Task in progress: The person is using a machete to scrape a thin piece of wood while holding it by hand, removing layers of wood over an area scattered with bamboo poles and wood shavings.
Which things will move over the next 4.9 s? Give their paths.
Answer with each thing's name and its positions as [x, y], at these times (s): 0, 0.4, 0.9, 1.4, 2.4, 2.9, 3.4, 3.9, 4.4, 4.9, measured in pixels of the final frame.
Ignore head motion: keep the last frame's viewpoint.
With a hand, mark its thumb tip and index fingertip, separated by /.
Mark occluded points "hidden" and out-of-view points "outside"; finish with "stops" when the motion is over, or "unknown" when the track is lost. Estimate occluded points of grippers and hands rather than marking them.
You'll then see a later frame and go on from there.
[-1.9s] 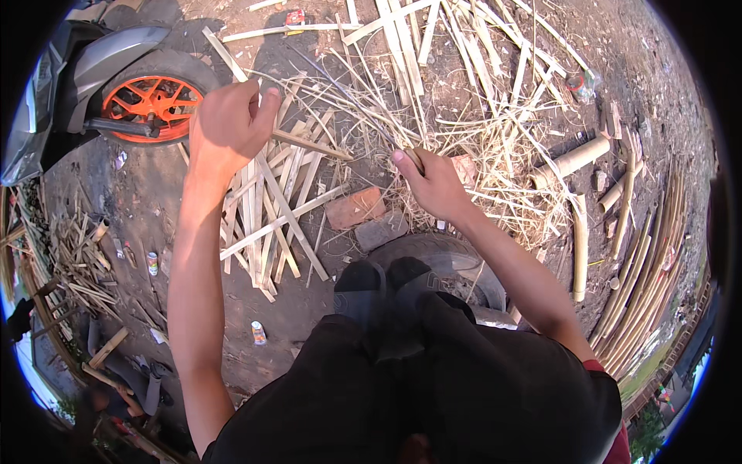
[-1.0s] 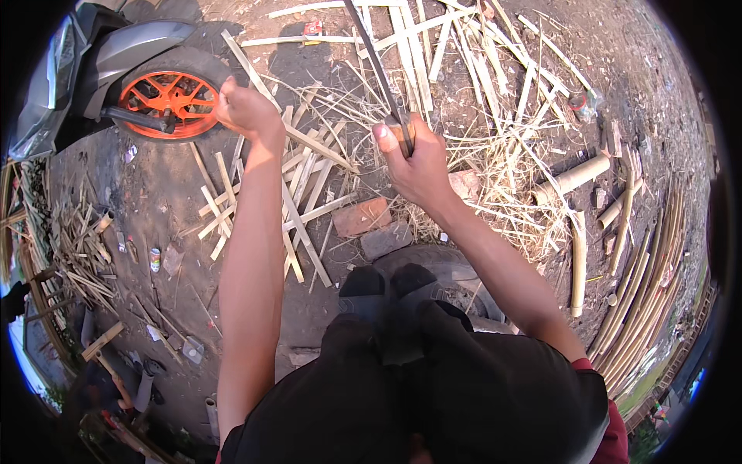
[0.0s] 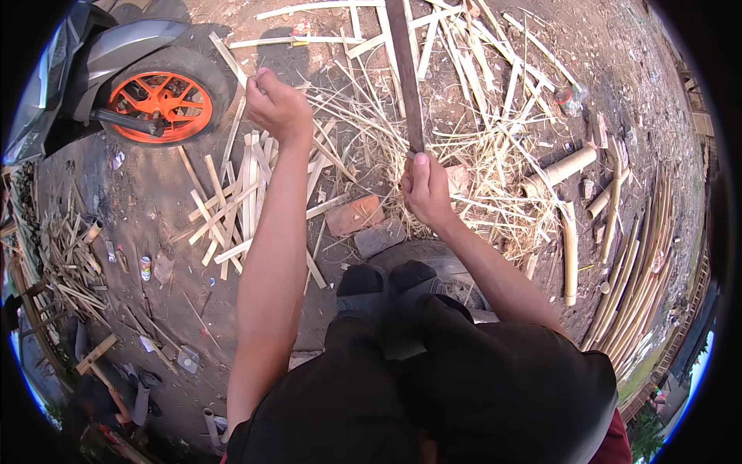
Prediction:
machete with wooden handle: [408, 87] [372, 167] [382, 212] [368, 172] [441, 167] [432, 188] [398, 188] [539, 159] [348, 245] [492, 116]
flat bamboo strip: [319, 147] [313, 155] [299, 168] [304, 169] [305, 198] [320, 249] [344, 226] [316, 218] [371, 192] [356, 188]
left hand: [265, 70]/[275, 81] [261, 84]/[270, 94] [220, 115]/[231, 121] [226, 114]/[237, 123] [197, 203]/[212, 210] [269, 312]/[272, 301] [306, 293]/[298, 304] [278, 309]/[273, 324] [317, 283]/[313, 309] [305, 277]/[309, 299]
right hand: [415, 159]/[412, 182] [400, 187]/[412, 213] [407, 231]/[423, 244] [404, 217]/[410, 231] [451, 195]/[449, 221] [443, 218]/[446, 237] [416, 230]/[430, 226] [528, 181]/[532, 187] [407, 252]/[416, 232] [499, 168]/[507, 170]

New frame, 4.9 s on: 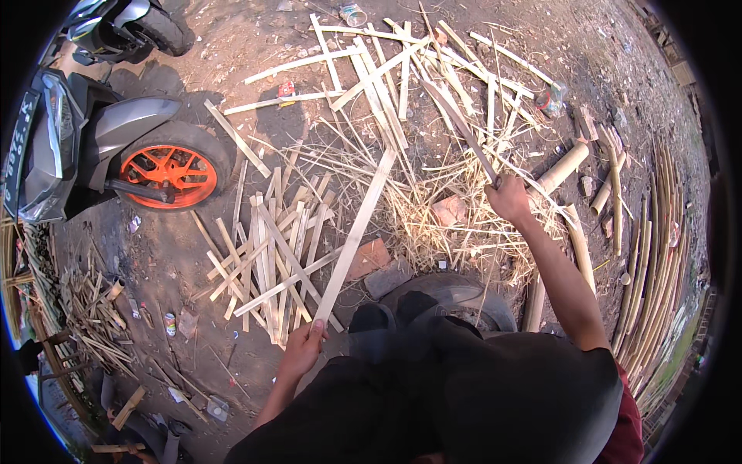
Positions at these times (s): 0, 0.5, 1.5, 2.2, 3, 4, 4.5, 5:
machete with wooden handle: [473, 142] [344, 296] [386, 200] [494, 171] [425, 194] [407, 239] [325, 248] [345, 249]
flat bamboo strip: [355, 235] [383, 217] [368, 212] [307, 235] [367, 278] [331, 275] [335, 259] [329, 259]
left hand: [317, 321]/[323, 341] [337, 307]/[347, 330] [347, 297]/[356, 309] [308, 288]/[328, 312] [321, 309]/[338, 312] [304, 304]/[287, 280] [280, 252]/[295, 269] [269, 259]/[285, 273]
right hand: [488, 191]/[497, 191] [400, 305]/[410, 286] [434, 244]/[445, 240] [483, 191]/[493, 201] [401, 220]/[399, 228] [416, 258]/[439, 275] [372, 266]/[389, 291] [376, 263]/[392, 289]

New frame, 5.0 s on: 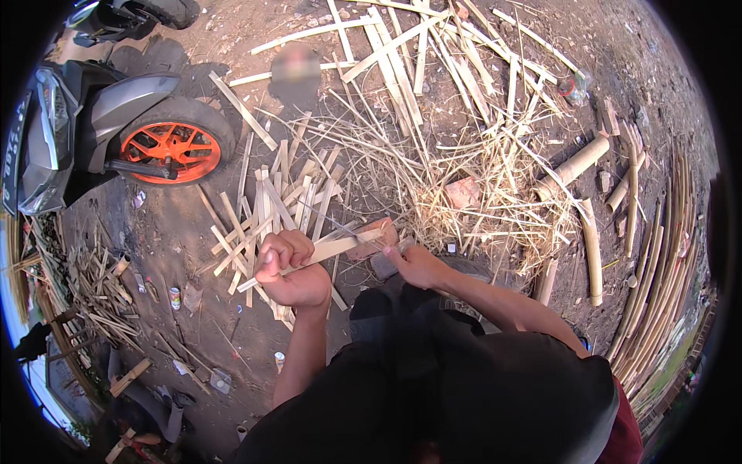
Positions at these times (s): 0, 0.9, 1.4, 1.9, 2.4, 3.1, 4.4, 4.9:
machete with wooden handle: [348, 230] [365, 246] [319, 239] [307, 238] [320, 233] [346, 239] [327, 206] [314, 251]
flat bamboo strip: [327, 249] [327, 258] [321, 252] [321, 260] [322, 260] [313, 260] [340, 243] [350, 257]
left hand: [263, 250]/[281, 263] [263, 267]/[280, 281] [243, 262]/[264, 276] [248, 270]/[267, 280] [250, 271]/[270, 283] [239, 273]/[261, 283] [280, 250]/[296, 273] [282, 277]/[298, 296]
right hand: [379, 247]/[395, 274] [388, 254]/[405, 272] [361, 254]/[375, 269] [357, 250]/[372, 258] [370, 250]/[380, 259] [395, 247]/[418, 264] [380, 232]/[393, 264] [369, 273]/[388, 287]

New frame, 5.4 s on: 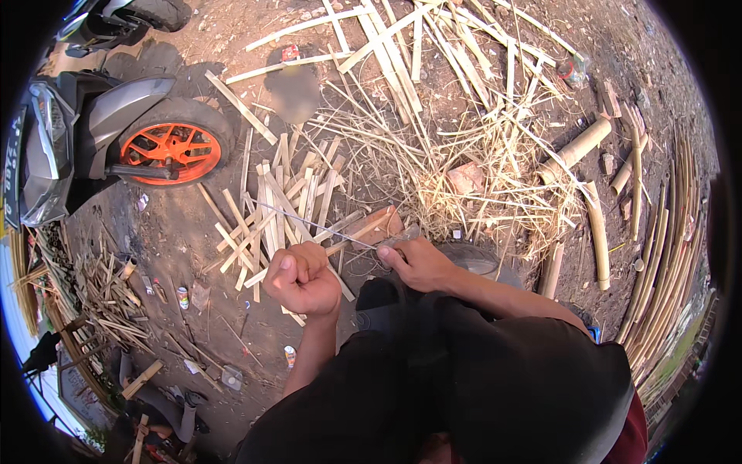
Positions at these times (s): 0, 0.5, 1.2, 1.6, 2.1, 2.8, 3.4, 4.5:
machete with wooden handle: [327, 230] [306, 249] [357, 226] [397, 228] [386, 232] [316, 227] [356, 221] [399, 232]
flat bamboo strip: [343, 242] [346, 246] [338, 246] [336, 252] [324, 254] [329, 244] [335, 246] [325, 255]
left hand: [284, 261]/[298, 282] [279, 272]/[295, 292] [254, 270]/[274, 288] [261, 267]/[279, 288] [250, 270]/[270, 289] [262, 253]/[282, 273] [276, 265]/[288, 286] [259, 281]/[270, 298]
right hand: [382, 251]/[398, 263] [374, 253]/[395, 266] [395, 243]/[415, 255] [411, 240]/[433, 252] [424, 236]/[447, 252] [370, 247]/[385, 266] [390, 242]/[409, 258] [430, 240]/[452, 254]

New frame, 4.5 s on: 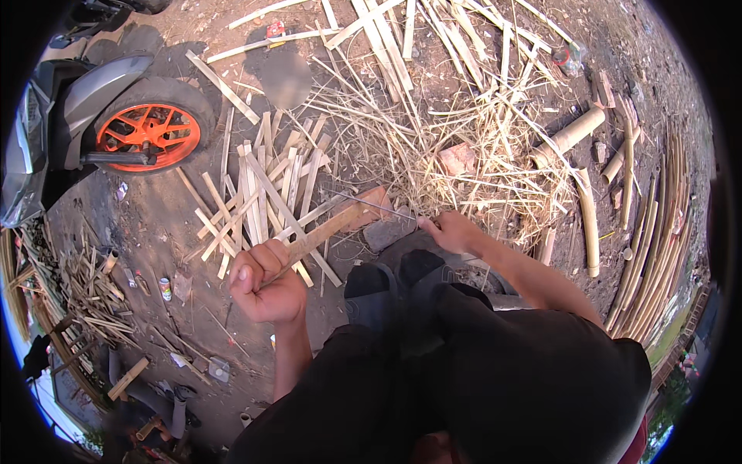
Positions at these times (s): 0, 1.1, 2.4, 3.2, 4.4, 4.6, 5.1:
machete with wooden handle: [392, 211] [355, 198] [314, 210] [355, 199] [390, 197] [400, 176] [476, 114]
flat bamboo strip: [318, 235] [338, 224] [336, 223] [309, 215] [299, 223] [274, 214] [344, 206]
left hand: [243, 266]/[255, 285] [260, 257]/[287, 279] [290, 252]/[304, 275] [263, 231]/[283, 254] [214, 244]/[236, 261] [169, 270]/[190, 286] [216, 266]/[226, 280]
right hand: [425, 220]/[446, 235] [395, 226]/[413, 243] [370, 224]/[386, 234] [390, 207]/[411, 222] [414, 203]/[434, 211] [423, 192]/[441, 215] [452, 142]/[449, 152]

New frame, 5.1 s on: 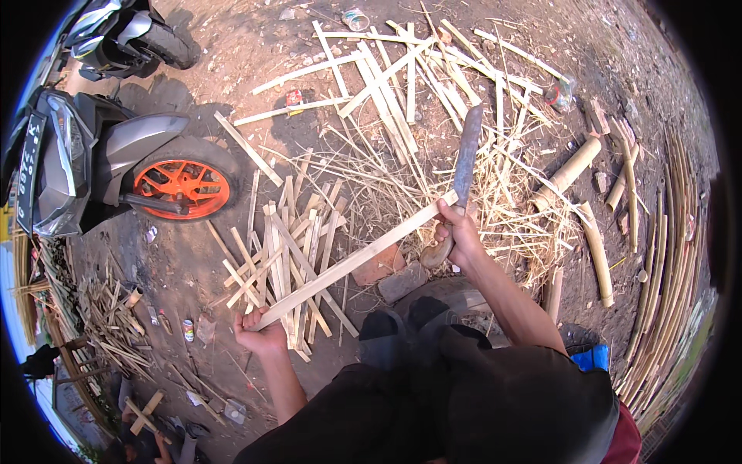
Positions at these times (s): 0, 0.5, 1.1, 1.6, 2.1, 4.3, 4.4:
machete with wooden handle: [464, 172] [431, 165] [398, 191] [443, 159] [446, 157] [332, 235] [336, 235]
flat bamboo strip: [354, 261] [382, 251] [367, 320] [388, 255] [377, 262] [333, 252] [335, 250]
left hand: [242, 311]/[250, 322] [366, 246]/[369, 229] [334, 217]/[315, 199] [377, 264]/[386, 268] [376, 272]/[378, 267] [281, 231]/[308, 250] [281, 228]/[308, 247]
right hand: [444, 199]/[443, 209] [405, 236]/[408, 241] [389, 270]/[394, 268] [416, 232]/[416, 227] [411, 234]/[414, 230] [377, 251]/[388, 282] [378, 251]/[387, 281]

